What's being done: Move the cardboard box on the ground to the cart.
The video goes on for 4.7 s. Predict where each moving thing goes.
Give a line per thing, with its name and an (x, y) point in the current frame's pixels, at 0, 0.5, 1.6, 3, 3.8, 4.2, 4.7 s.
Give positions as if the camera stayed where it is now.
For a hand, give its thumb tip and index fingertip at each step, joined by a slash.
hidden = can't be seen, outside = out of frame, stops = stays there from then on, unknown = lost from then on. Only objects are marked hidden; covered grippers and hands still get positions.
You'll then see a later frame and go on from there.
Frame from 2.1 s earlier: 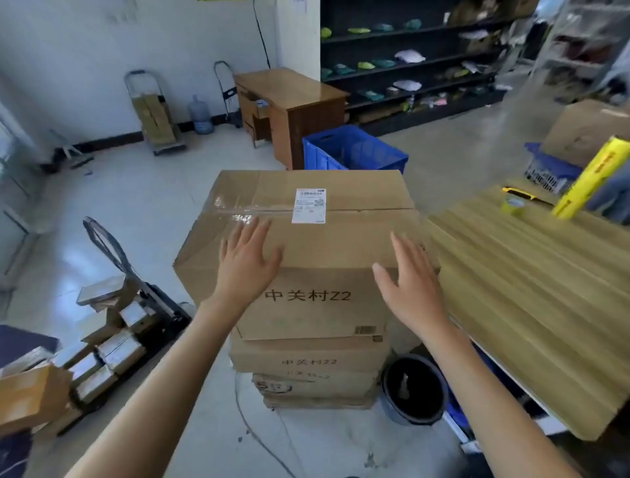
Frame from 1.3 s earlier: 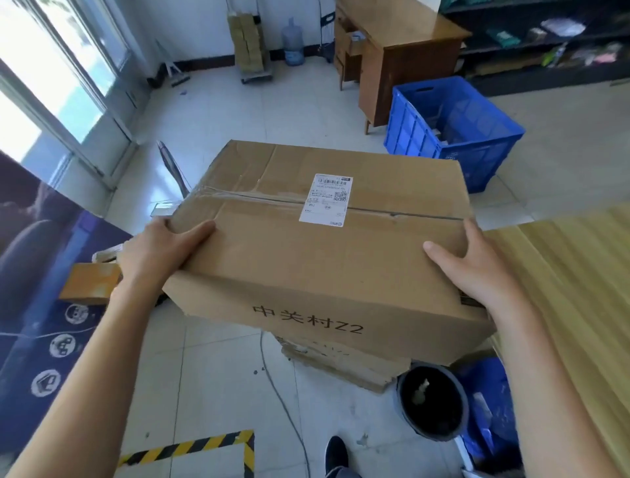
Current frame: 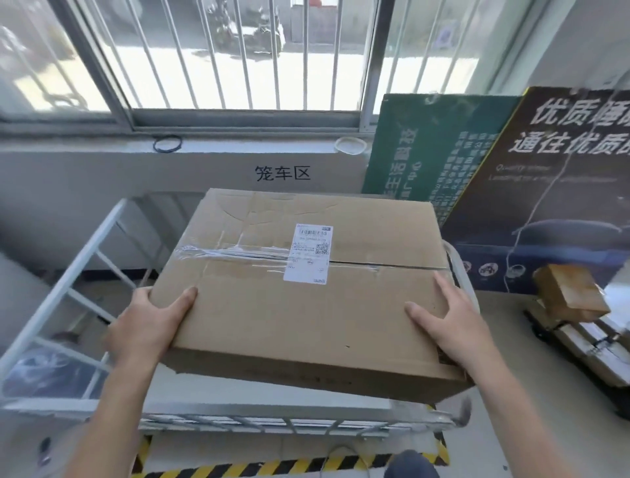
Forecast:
large brown carton with white label: (310, 286) (340, 280) (326, 315) (335, 291) stops
left hand: (192, 287)/(158, 294) (250, 277)/(220, 283) (289, 334)/(269, 329) (320, 322)/(318, 299) (376, 290)/(375, 266) (569, 383)/(574, 341) outside
right hand: (408, 303)/(436, 271) (425, 296)/(446, 274) (368, 323)/(377, 313) (353, 320)/(354, 301) (389, 277)/(400, 263) outside unknown

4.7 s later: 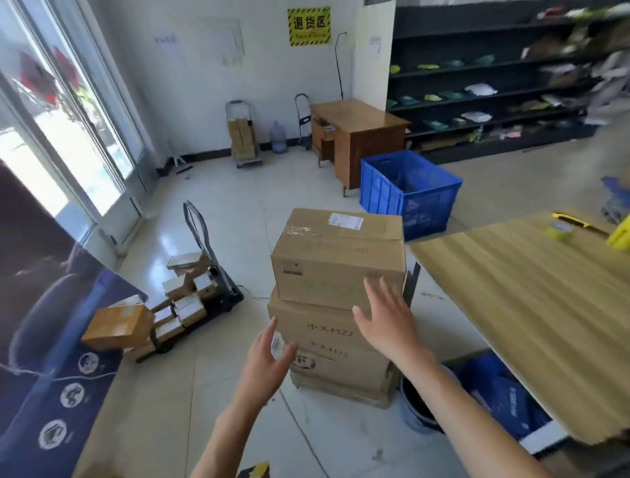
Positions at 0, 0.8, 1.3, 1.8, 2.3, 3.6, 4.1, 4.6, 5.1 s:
carton with red 40 and green print: (340, 256) (340, 256) (342, 246) (254, 248) outside outside outside outside outside
left hand: (295, 341)/(273, 315) (305, 236)/(288, 228) (306, 235)/(280, 230) (218, 268)/(174, 276) outside outside outside outside outside
right hand: (355, 304)/(369, 275) (373, 246)/(387, 231) (370, 245)/(401, 229) (293, 238)/(303, 216) (147, 409)/(134, 353) outside outside outside outside

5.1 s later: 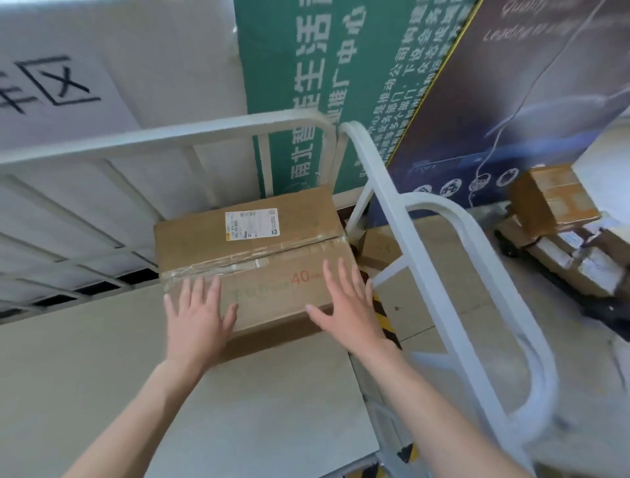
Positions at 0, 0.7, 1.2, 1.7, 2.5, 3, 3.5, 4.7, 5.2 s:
flat brown carton with thin seam: hidden hidden hidden hidden outside outside hidden outside (263, 453)

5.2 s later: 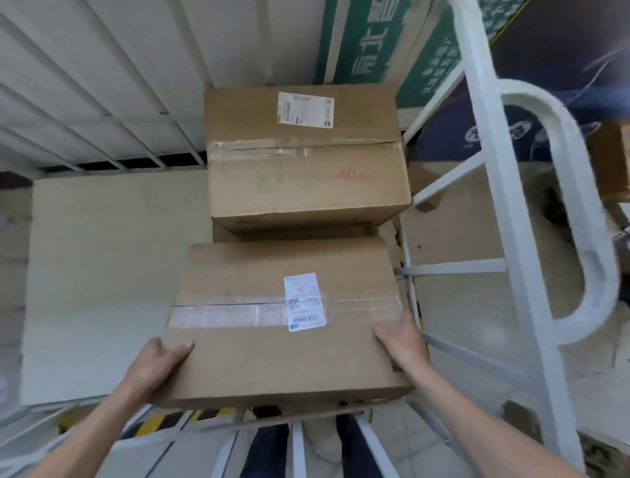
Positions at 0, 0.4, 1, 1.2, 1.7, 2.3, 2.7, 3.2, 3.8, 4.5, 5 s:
flat brown carton with thin seam: (287, 320) (298, 322) (295, 312) (295, 314) (337, 317) stops
left hand: (195, 341)/(176, 353) (240, 360)/(221, 354) (237, 329)/(222, 325) (244, 338)/(229, 330) (324, 330)/(300, 307) outside outside outside outside outside outside
right hand: (375, 327)/(389, 313) (347, 346)/(369, 318) (346, 345)/(341, 313) (352, 337)/(346, 314) (367, 334)/(364, 286) outside outside outside outside outside outside

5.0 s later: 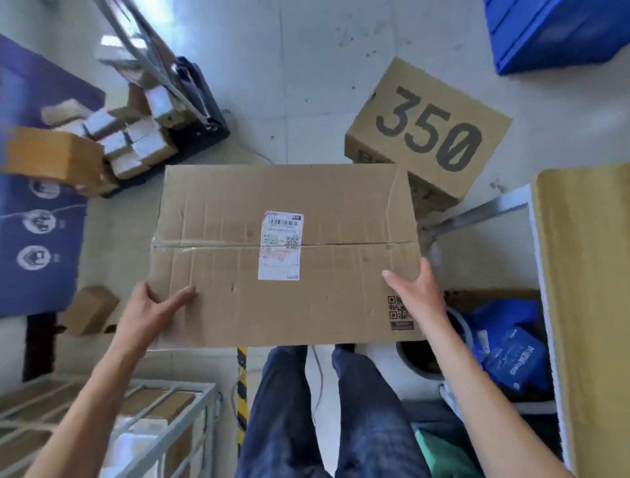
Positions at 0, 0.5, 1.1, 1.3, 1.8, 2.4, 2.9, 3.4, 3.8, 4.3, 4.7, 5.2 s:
flat brown carton with taped seam and QR code: (285, 254) outside outside outside outside outside outside outside outside outside outside outside
left hand: (191, 287)/(167, 296) outside outside outside outside outside outside outside outside outside outside outside
right hand: (383, 269)/(417, 258) (99, 399)/(124, 338) outside outside outside outside outside outside outside outside outside outside

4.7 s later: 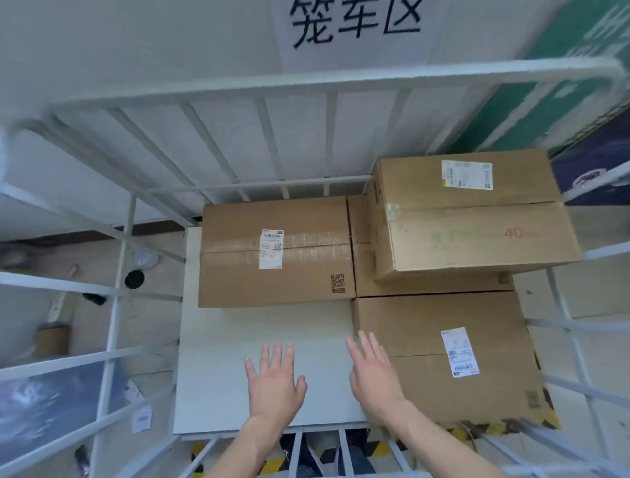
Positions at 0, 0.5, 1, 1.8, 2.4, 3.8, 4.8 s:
left hand: (301, 374)/(287, 341) outside unknown
right hand: (358, 366)/(351, 331) outside unknown

